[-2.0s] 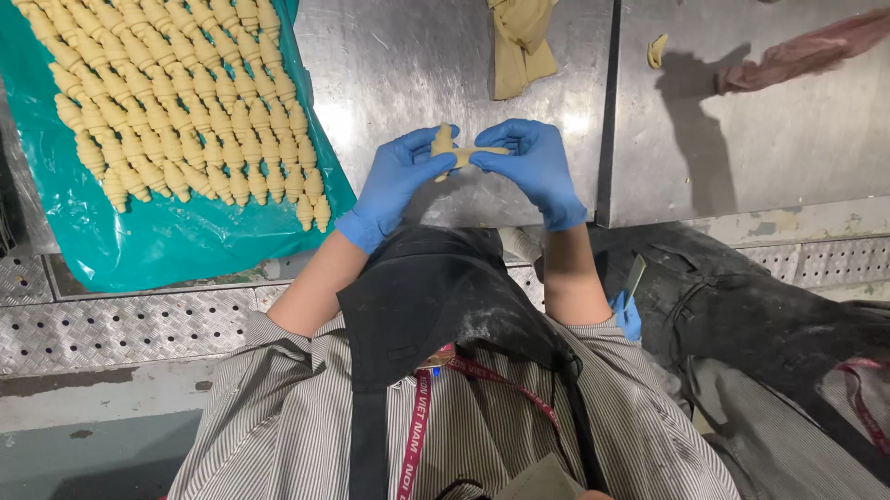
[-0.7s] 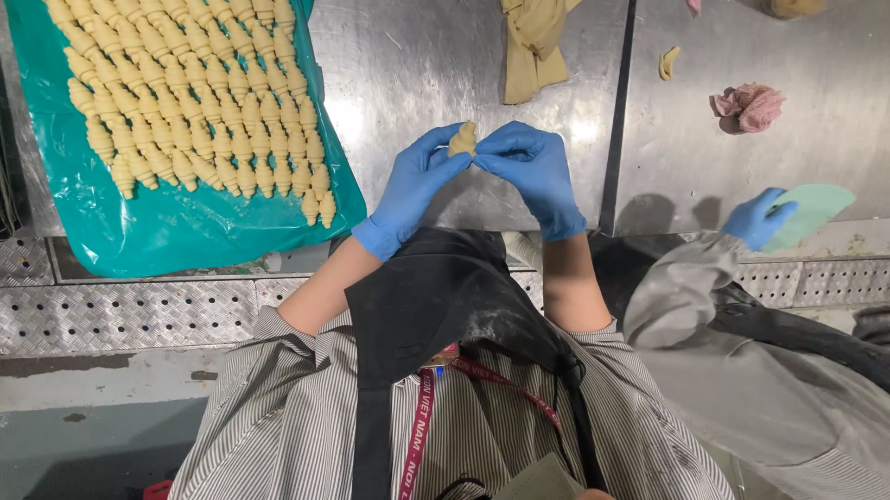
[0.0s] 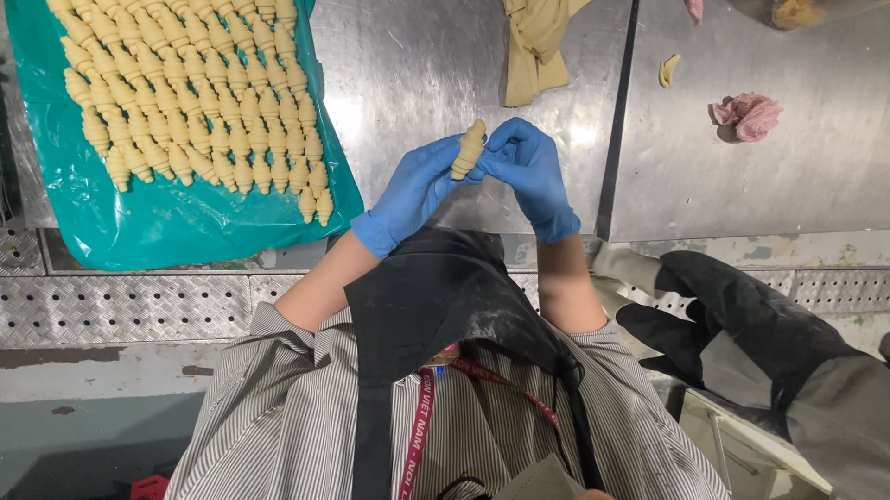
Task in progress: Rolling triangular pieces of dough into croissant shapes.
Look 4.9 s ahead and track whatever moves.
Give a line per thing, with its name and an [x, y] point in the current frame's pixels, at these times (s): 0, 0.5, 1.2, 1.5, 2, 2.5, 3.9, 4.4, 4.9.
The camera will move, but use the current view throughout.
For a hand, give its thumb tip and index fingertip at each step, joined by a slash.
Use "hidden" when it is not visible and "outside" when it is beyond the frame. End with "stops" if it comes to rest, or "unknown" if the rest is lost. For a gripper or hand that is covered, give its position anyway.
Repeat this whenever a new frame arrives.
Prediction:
rolled croissant dough: [469, 150] [350, 134] [286, 198] [280, 222] stops
croissant dough triangle: hidden hidden hidden hidden [574, 11] [590, 10] [441, 164] [434, 152] [428, 149]
left hand: [451, 145]/[477, 139] [349, 150]/[335, 129] [305, 187]/[283, 174] [420, 152]/[417, 153] [438, 138]/[430, 144] [444, 138]/[436, 145] [451, 184]/[451, 194] [436, 197]/[440, 209] [432, 200]/[440, 206]
right hand: [481, 163]/[492, 148] [475, 132]/[467, 123] [458, 158]/[451, 159] [505, 106]/[501, 105] outside outside/[589, 4] [443, 152]/[434, 156] [438, 89]/[434, 86] [433, 56]/[430, 52]

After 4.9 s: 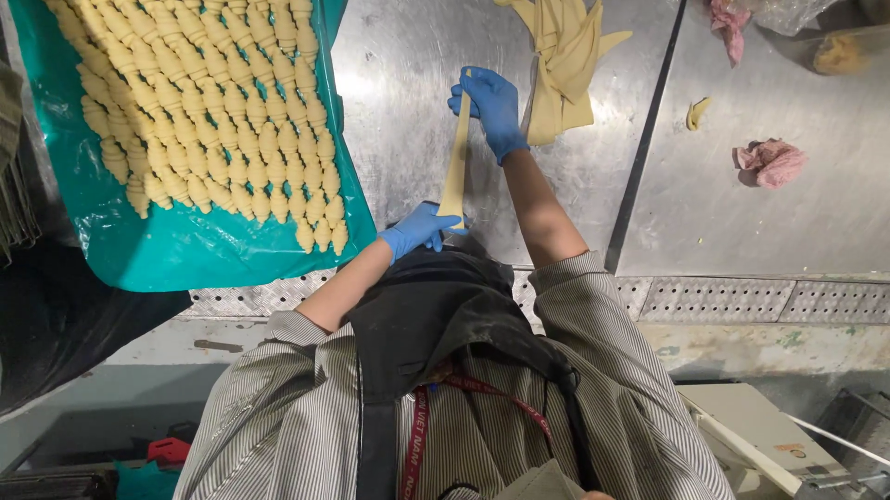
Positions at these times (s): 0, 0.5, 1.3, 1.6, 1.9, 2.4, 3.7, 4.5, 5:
croissant dough triangle: [456, 169] [446, 165] [443, 179] [442, 180] [440, 184] [440, 181] [448, 175] [443, 177] [451, 165]
left hand: [458, 219]/[464, 224] [458, 207]/[446, 231] [438, 229]/[437, 218] [441, 218]/[433, 208] [435, 226]/[429, 216] [434, 222]/[430, 217] [441, 201]/[437, 197] [442, 212]/[447, 204] [457, 176]/[452, 158]
right hand: [467, 78]/[464, 72] [453, 78]/[462, 62] [445, 228]/[448, 217] [441, 224]/[448, 220] [446, 227]/[452, 214] [442, 216]/[451, 208] [446, 207]/[451, 193] [455, 186]/[456, 182] [482, 184]/[482, 173]

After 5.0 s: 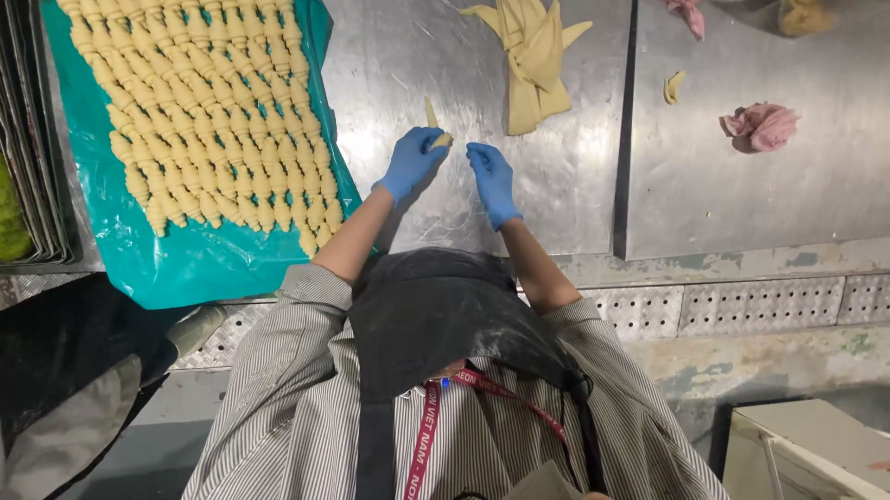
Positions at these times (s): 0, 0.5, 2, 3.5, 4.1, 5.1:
croissant dough triangle: [439, 139] [438, 149] [504, 153] [243, 231] [299, 161] [299, 161]
left hand: [445, 148]/[440, 133] [446, 149]/[444, 134] [494, 169]/[500, 138] [292, 217]/[272, 211] [386, 155]/[380, 163] [457, 105]/[450, 122]
right hand: [471, 153]/[470, 144] [465, 154]/[466, 159] [511, 170]/[515, 153] [415, 146]/[419, 146] [524, 109]/[519, 89] [602, 23]/[608, 15]

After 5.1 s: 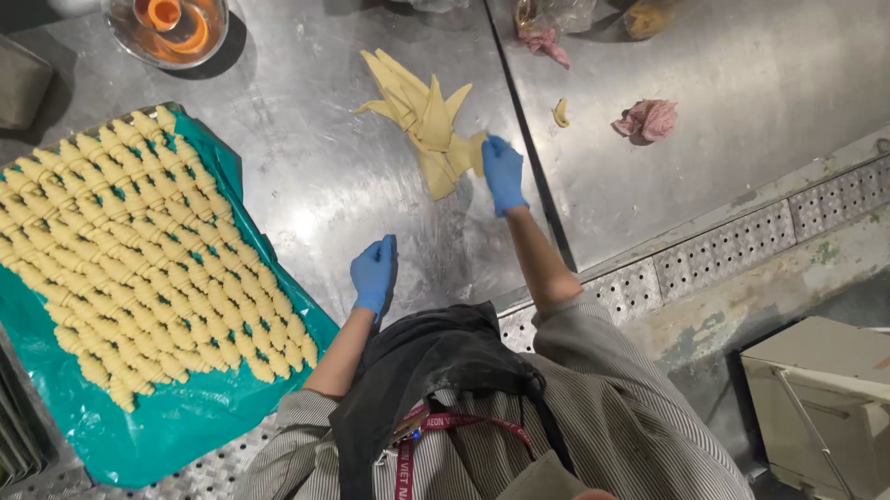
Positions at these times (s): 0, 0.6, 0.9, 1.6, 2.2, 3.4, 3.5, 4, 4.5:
croissant dough triangle: [470, 153] [399, 221] [390, 252] [392, 261] [382, 277] [376, 260] stops
left hand: [391, 239]/[391, 253] [406, 245]/[410, 241] [400, 273]/[407, 260] [418, 303]/[422, 309] [412, 310]/[402, 334] [384, 304]/[382, 298] [383, 302]/[383, 299] [390, 299]/[384, 296] [389, 290]/[384, 288]
right hand: [487, 140]/[490, 131] [403, 221]/[399, 242] [380, 245]/[377, 247] [359, 205]/[360, 208] [344, 218]/[337, 201] [402, 294]/[402, 287] [402, 291]/[401, 286] [394, 291]/[398, 284] [394, 288]/[395, 282]

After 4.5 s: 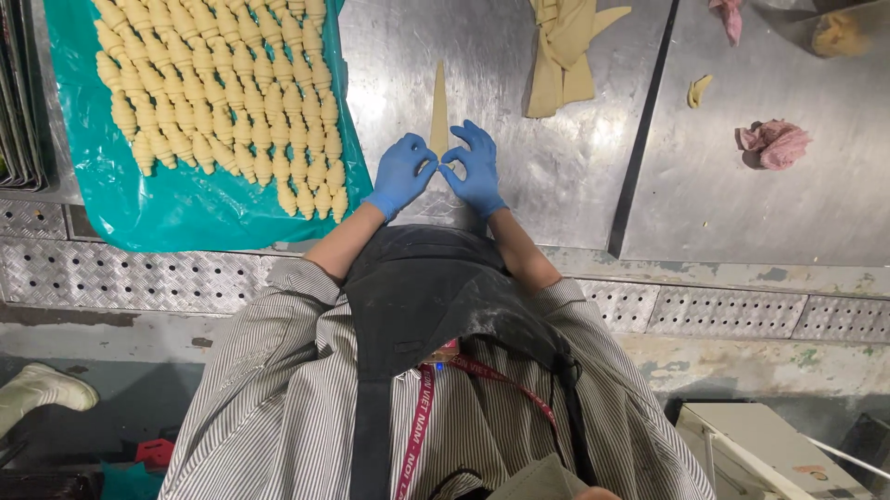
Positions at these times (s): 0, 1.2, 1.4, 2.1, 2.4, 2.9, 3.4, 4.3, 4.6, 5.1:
croissant dough triangle: [439, 133] [467, 129] [477, 131] [497, 142] [506, 145] [490, 136] [472, 122] [392, 137] [241, 160] [273, 185]
left hand: [436, 164]/[432, 160] [460, 129]/[464, 116] [466, 126]/[476, 114] [491, 148]/[497, 116] [493, 150]/[501, 121] [493, 154]/[498, 115] [484, 146]/[483, 101] [370, 136]/[406, 116] [259, 167]/[235, 154] [268, 174]/[243, 166]
right hand: [441, 165]/[447, 160] [485, 138]/[478, 120] [485, 146]/[477, 148] [516, 149]/[519, 147] [521, 152]/[524, 144] [512, 154]/[515, 138] [497, 145]/[500, 124] [413, 140]/[425, 120] [410, 136]/[407, 115] [467, 152]/[462, 144]

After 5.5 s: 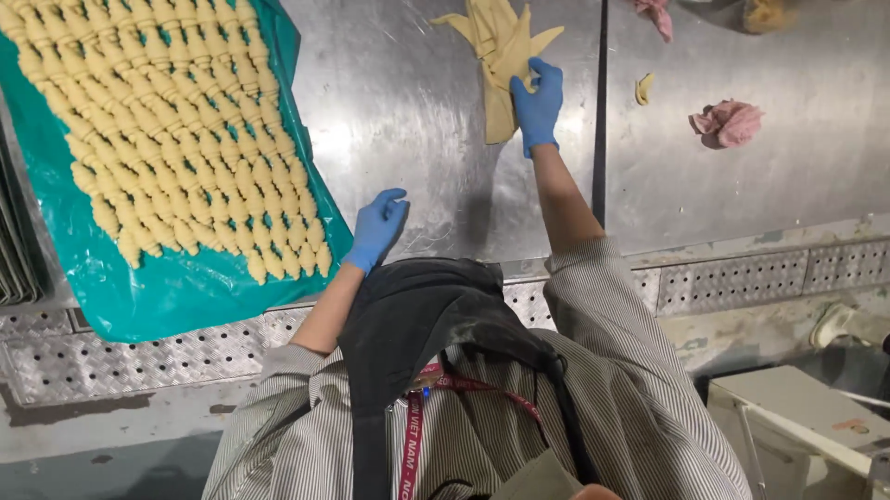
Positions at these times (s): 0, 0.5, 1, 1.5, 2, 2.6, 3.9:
croissant dough triangle: hidden hidden [533, 51] [530, 47] outside [449, 169] [452, 165]
left hand: [401, 205]/[399, 197] [417, 194]/[419, 197] [415, 185]/[419, 190] [411, 178]/[415, 182] [412, 141]/[437, 152] [452, 183]/[456, 175] [456, 202]/[451, 202]
right hand: [514, 79]/[534, 61] [517, 76]/[544, 68] [547, 64]/[550, 50] [532, 67]/[541, 59] outside [441, 158]/[431, 158] [456, 86]/[446, 86]

